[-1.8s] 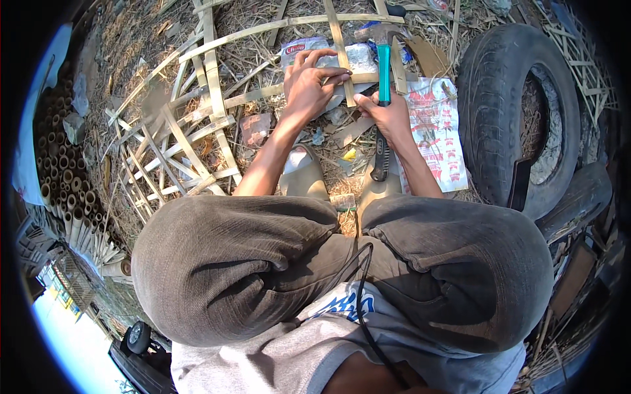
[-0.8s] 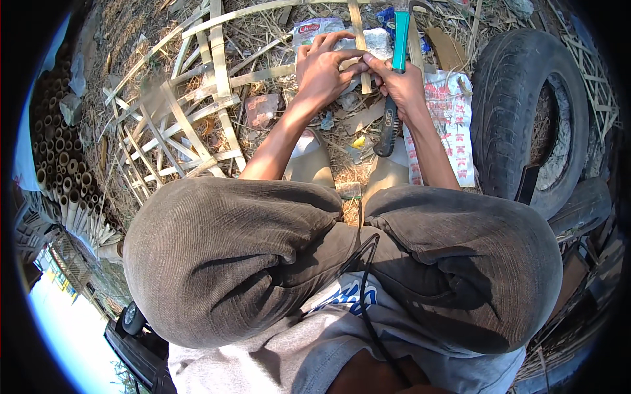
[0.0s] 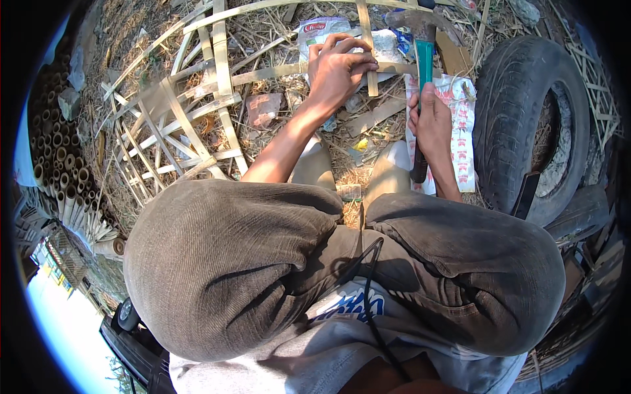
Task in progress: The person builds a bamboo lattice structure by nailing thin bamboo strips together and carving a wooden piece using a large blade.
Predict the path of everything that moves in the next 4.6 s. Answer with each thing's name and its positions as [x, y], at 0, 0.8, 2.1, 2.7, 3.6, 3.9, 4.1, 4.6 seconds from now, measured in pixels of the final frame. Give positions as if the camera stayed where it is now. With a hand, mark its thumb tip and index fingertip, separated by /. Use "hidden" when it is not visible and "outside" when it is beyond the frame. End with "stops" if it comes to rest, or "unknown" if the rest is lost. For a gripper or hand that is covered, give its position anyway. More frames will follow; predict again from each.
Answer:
claw hammer with teal and black handle: [425, 81] [422, 107] [418, 110] [404, 80] [414, 108] stops
bamboo strip lattice panel: [306, 4] [303, 12] [308, 6] outside outside outside [307, 3] [304, 6]
right hand: [427, 85]/[411, 111] [428, 126]/[420, 145] [401, 120]/[408, 137] [376, 90]/[398, 96] [415, 125]/[406, 150] [420, 129]/[409, 148] [415, 129]/[408, 143] [415, 130]/[411, 143]

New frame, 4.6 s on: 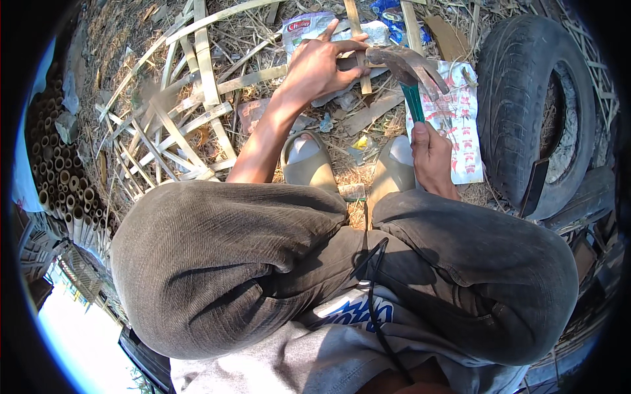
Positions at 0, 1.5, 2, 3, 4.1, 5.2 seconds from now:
claw hammer with teal and black handle: [414, 103] [435, 108] [442, 94] [445, 108] [401, 81] [407, 84]
bamboo strip lattice panel: [286, 4] [286, 45] [287, 41] outside [287, 13] [290, 19]
left hand: [366, 71]/[364, 47] [373, 77]/[369, 37] [373, 85]/[372, 38] [375, 46]/[378, 46] [360, 59]/[364, 53] [361, 57]/[362, 50]
right hand: [416, 123]/[413, 137] [429, 125]/[435, 134] [442, 115]/[433, 137] [447, 120]/[434, 144] [372, 81]/[386, 98] [374, 83]/[391, 97]

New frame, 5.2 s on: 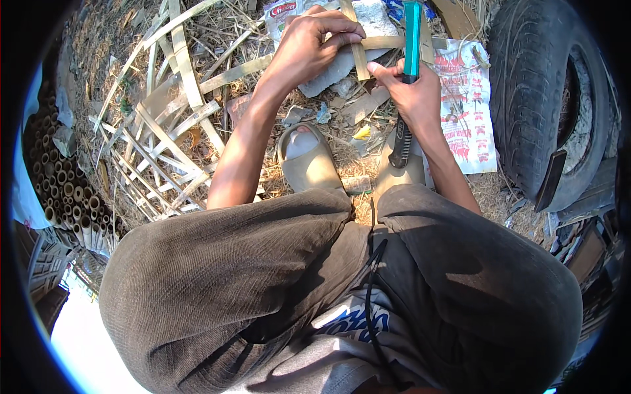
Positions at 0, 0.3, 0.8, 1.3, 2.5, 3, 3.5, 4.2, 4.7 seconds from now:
claw hammer with teal and black handle: [411, 67] [411, 66] [406, 50] [410, 50] [447, 92] [433, 84] [441, 75] [438, 78] [429, 84]
left hand: [357, 39]/[357, 31] [356, 40]/[356, 33] [355, 42]/[359, 36] [359, 45]/[363, 40] [358, 49]/[362, 40] [359, 46]/[364, 36] [361, 48]/[361, 36] [364, 48]/[362, 35] [368, 63]/[368, 19]
right hand: [374, 67]/[394, 82] [373, 67]/[394, 80] [365, 45]/[389, 62] [374, 42]/[394, 63] [445, 116]/[434, 136] [432, 108]/[429, 130] [442, 100]/[434, 124] [435, 106]/[432, 130] [429, 108]/[427, 134]

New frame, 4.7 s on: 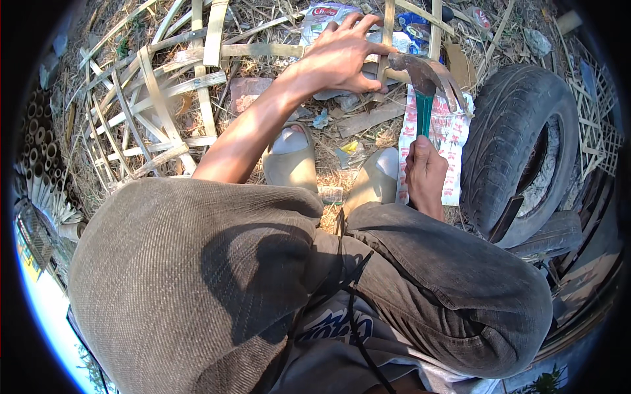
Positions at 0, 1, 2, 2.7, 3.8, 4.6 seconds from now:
claw hammer with teal and black handle: [424, 118] [414, 129] [406, 126] [410, 118] [428, 106] [470, 113]
bamboo strip lattice panel: [314, 4] outside outside outside [305, 13] [308, 20]
left hand: [378, 86]/[392, 48] [377, 95]/[359, 30] [373, 97]/[373, 46] [371, 89]/[369, 32] [371, 93]/[371, 31] [368, 89]/[383, 32]
right hand: [419, 138]/[409, 160] [410, 147]/[401, 159] [405, 145]/[397, 158] [408, 141]/[405, 154] [435, 129]/[429, 144] [453, 130]/[439, 151]

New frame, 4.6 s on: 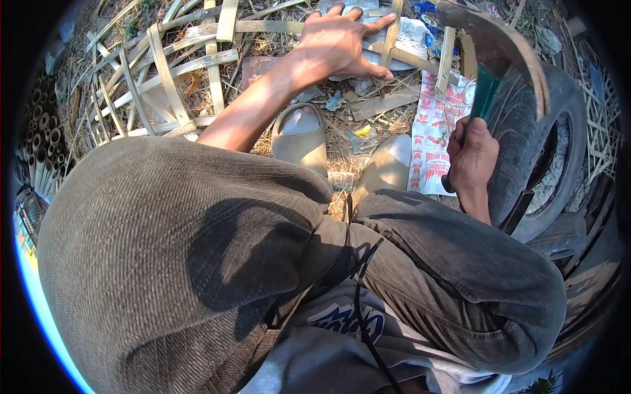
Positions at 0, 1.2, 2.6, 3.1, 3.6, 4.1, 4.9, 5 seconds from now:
claw hammer with teal and black handle: [483, 98] [458, 84] [423, 50] [422, 56] [424, 58] [439, 103] [430, 102] [437, 101]
left hand: [381, 73]/[396, 18] [388, 79]/[394, 19] [383, 80]/[386, 17] [386, 73]/[387, 18] [389, 57]/[393, 50] [389, 56]/[389, 49] [391, 61]/[396, 34] [390, 61]/[399, 24]
right hand: [467, 115]/[452, 137] [464, 78]/[456, 117] [393, 42]/[399, 50] [393, 46]/[394, 54] [399, 43]/[397, 58] [440, 120]/[429, 143] [433, 122]/[421, 148] [437, 122]/[424, 148]

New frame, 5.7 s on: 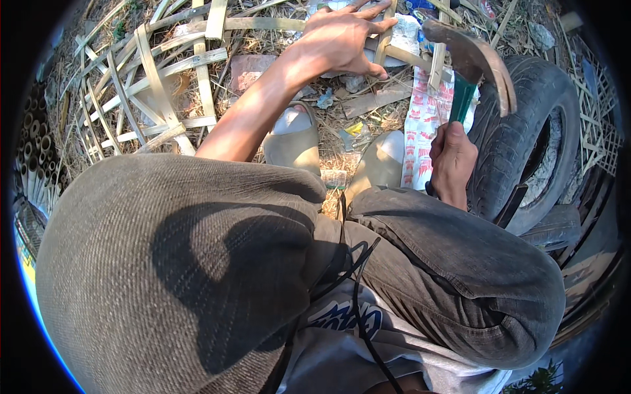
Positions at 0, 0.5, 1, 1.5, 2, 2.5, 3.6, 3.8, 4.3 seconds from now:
claw hammer with teal and black handle: [460, 103] [456, 100] [478, 96] [478, 100] [421, 94] [503, 147] [469, 126] [457, 139] [471, 139]
bamboo strip lattice panel: [311, 4] [317, 6] [310, 8] [317, 15] [318, 4] outside outside outside outside
left hand: [384, 75]/[395, 17] [381, 72]/[396, 13] [374, 75]/[386, 15] [382, 79]/[391, 17] [377, 74]/[390, 5] [374, 41]/[322, 17] [391, 17]/outside [389, 15]/[348, 8] unknown
right hand: [455, 124]/[435, 146] [449, 116]/[441, 141] [476, 116]/[451, 138] [458, 113]/[441, 139] [424, 114]/[418, 141] [485, 169]/[459, 184] [457, 126]/[444, 151] [447, 140]/[434, 165] [458, 140]/[447, 163]

